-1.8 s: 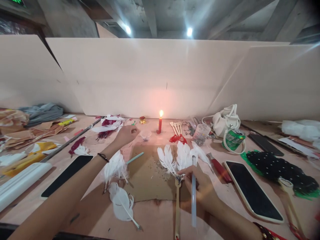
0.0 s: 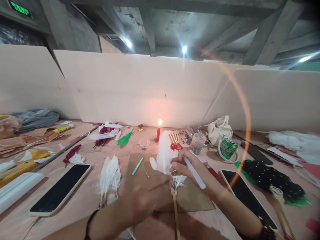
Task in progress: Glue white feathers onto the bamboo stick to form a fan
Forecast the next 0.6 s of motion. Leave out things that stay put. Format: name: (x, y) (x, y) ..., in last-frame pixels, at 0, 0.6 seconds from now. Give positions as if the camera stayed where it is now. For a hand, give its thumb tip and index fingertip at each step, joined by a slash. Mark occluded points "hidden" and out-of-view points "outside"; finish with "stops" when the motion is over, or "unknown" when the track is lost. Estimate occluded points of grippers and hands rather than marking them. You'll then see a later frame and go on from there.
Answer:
large white feather: (165, 151) (175, 155)
left hand: (162, 188)/(181, 188) (175, 183)/(174, 185)

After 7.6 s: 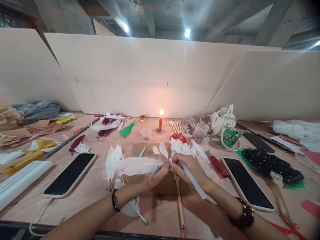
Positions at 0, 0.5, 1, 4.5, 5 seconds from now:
translucent glue stick: (193, 181) (189, 168) hidden (266, 203) (267, 202)
large white feather: (139, 165) (138, 161) (138, 157) (152, 140) (152, 140)
right hand: (171, 164)/(175, 170) (179, 154)/(180, 158) (205, 118)/(206, 123) (253, 184)/(266, 192) (250, 182)/(263, 187)

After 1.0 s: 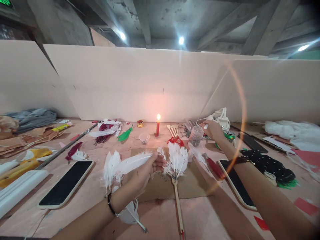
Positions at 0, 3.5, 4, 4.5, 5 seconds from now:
translucent glue stick: hidden (262, 203) (263, 202) (266, 208) (264, 213)
large white feather: (136, 162) (150, 145) stops
left hand: (158, 152)/(162, 159) (166, 159)/(163, 174) stops
right hand: (200, 121)/(202, 126) (249, 184)/(261, 192) (246, 182)/(258, 187) (245, 189)/(258, 194) (244, 190)/(254, 195)

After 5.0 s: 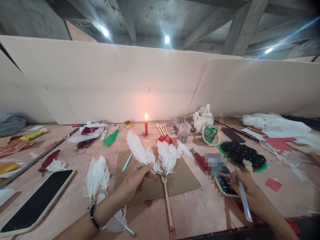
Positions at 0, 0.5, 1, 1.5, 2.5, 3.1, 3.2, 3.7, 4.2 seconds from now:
translucent glue stick: (245, 199) (253, 207) (254, 203) (254, 198) (247, 185) (237, 170) (237, 170) (235, 169) (238, 170)

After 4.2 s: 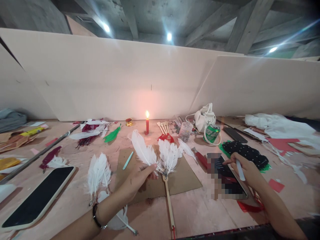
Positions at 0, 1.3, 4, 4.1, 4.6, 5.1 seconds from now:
translucent glue stick: (240, 170) (241, 171) (173, 167) (173, 167) (175, 160) (179, 156)
large white feather: (141, 147) (142, 148) (150, 150) (153, 151) (163, 147) (164, 147)
left hand: (157, 163)/(154, 178) (157, 163)/(154, 178) (166, 181)/(160, 189) (165, 179)/(159, 187) (160, 168)/(156, 179) (157, 170)/(151, 179)
right hand: (230, 163)/(235, 164) (230, 160)/(235, 163) (153, 165)/(163, 159) (156, 165)/(163, 159) (159, 156)/(169, 154) (160, 156)/(169, 155)

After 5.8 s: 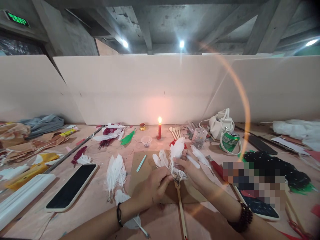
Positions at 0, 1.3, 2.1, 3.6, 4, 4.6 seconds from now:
translucent glue stick: (193, 161) (182, 176) (181, 173) hidden (186, 159) (186, 160)
large white feather: (177, 151) (149, 153) (153, 158) (178, 152) stops
left hand: (171, 175)/(168, 184) (163, 159)/(160, 166) (154, 152)/(152, 160) (177, 184)/(173, 176) (184, 204)/(178, 181) (184, 203)/(178, 181)
right hand: (174, 158)/(183, 158) (165, 172)/(176, 166) (173, 170)/(177, 164) unknown

